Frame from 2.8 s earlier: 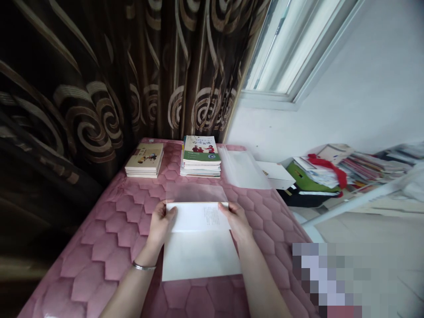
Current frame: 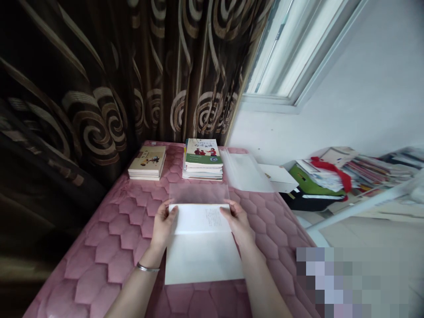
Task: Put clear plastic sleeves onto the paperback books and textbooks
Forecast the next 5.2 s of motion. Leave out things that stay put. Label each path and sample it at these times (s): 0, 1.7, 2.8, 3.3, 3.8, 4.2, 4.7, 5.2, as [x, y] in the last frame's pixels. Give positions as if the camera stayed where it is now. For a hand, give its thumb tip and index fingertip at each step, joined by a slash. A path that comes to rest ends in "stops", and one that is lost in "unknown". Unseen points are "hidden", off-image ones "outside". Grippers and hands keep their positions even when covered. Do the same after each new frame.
left hand: [176, 207]/[173, 202] [175, 204]/[173, 208] [175, 205]/[174, 211] [177, 206]/[178, 209] [178, 208]/[178, 210] [177, 206]/[179, 208] stops
right hand: [221, 207]/[223, 201] [222, 212]/[221, 211] [222, 211]/[220, 212] [223, 208]/[221, 211] [223, 206]/[220, 212] [222, 206]/[218, 211] [221, 211]/[218, 208] [222, 207]/[219, 212]

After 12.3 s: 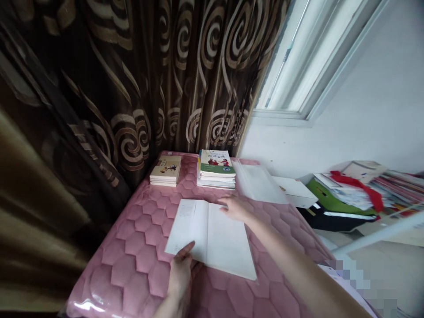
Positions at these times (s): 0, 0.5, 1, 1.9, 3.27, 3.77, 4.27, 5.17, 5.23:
beige illustrated paperback book: [209, 233] [206, 233] [207, 233] [209, 232] [227, 236] [233, 237] stops
clear plastic book sleeve: [185, 225] [183, 224] [183, 225] [186, 231] [207, 226] [222, 220] [228, 229] [231, 236] [231, 236]
left hand: [192, 255]/[193, 241] [193, 248]/[196, 237] [200, 248]/[193, 231] [172, 243]/[173, 240] [195, 208]/[207, 210] [220, 212]/[221, 202] [244, 233]/[238, 214] [255, 245]/[244, 221] [255, 246]/[244, 222]
right hand: [219, 210]/[215, 204] [197, 235]/[194, 221] [179, 231]/[179, 216] [175, 213]/[177, 203] [215, 222]/[208, 214] [234, 224]/[217, 214] unknown

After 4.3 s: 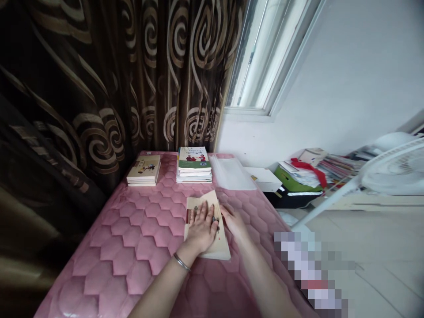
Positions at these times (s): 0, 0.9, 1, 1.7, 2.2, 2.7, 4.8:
beige illustrated paperback book: [206, 226] [208, 226] [208, 226] [207, 227] [196, 221] [188, 221] [188, 220]
clear plastic book sleeve: [204, 221] [208, 226] [208, 226] [208, 227] [197, 220] [187, 220] [187, 220]
left hand: [217, 221]/[212, 206] [227, 231]/[218, 211] [227, 231]/[219, 212] [192, 223]/[190, 216] [181, 213]/[175, 202] [208, 231]/[200, 214] [210, 272]/[212, 243]

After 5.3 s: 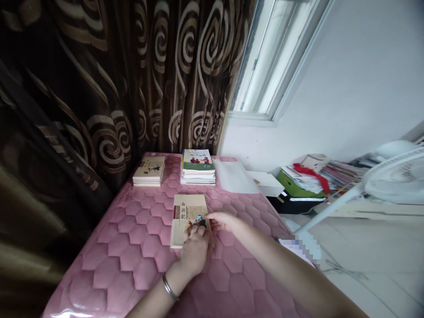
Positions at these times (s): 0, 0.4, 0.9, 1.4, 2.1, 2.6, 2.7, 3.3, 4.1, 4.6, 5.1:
beige illustrated paperback book: [191, 220] [190, 217] [197, 205] [197, 217] [196, 217] [197, 218] [196, 218] [197, 218] [197, 218] [197, 225] [198, 234]
clear plastic book sleeve: [191, 220] [189, 218] [197, 205] [197, 223] [197, 228] [197, 230] [197, 227] [195, 187] [196, 205] [197, 216] [198, 226]
left hand: [208, 241]/[211, 233] [205, 226]/[207, 226] [173, 202]/[182, 206] [176, 224]/[174, 219] [179, 231]/[190, 221] [183, 233]/[190, 226] [182, 234]/[186, 225] [174, 203]/[171, 198] [172, 212]/[170, 213] [171, 223]/[173, 227] [182, 250]/[188, 241]
right hand: [202, 214]/[202, 218] [199, 209]/[197, 210] [203, 215]/[196, 211] [205, 237]/[198, 230] [218, 236]/[211, 231] [221, 229]/[216, 233] [221, 226]/[216, 231] [213, 174]/[210, 174] [218, 207]/[217, 210] [221, 227]/[217, 223] [223, 244]/[217, 235]

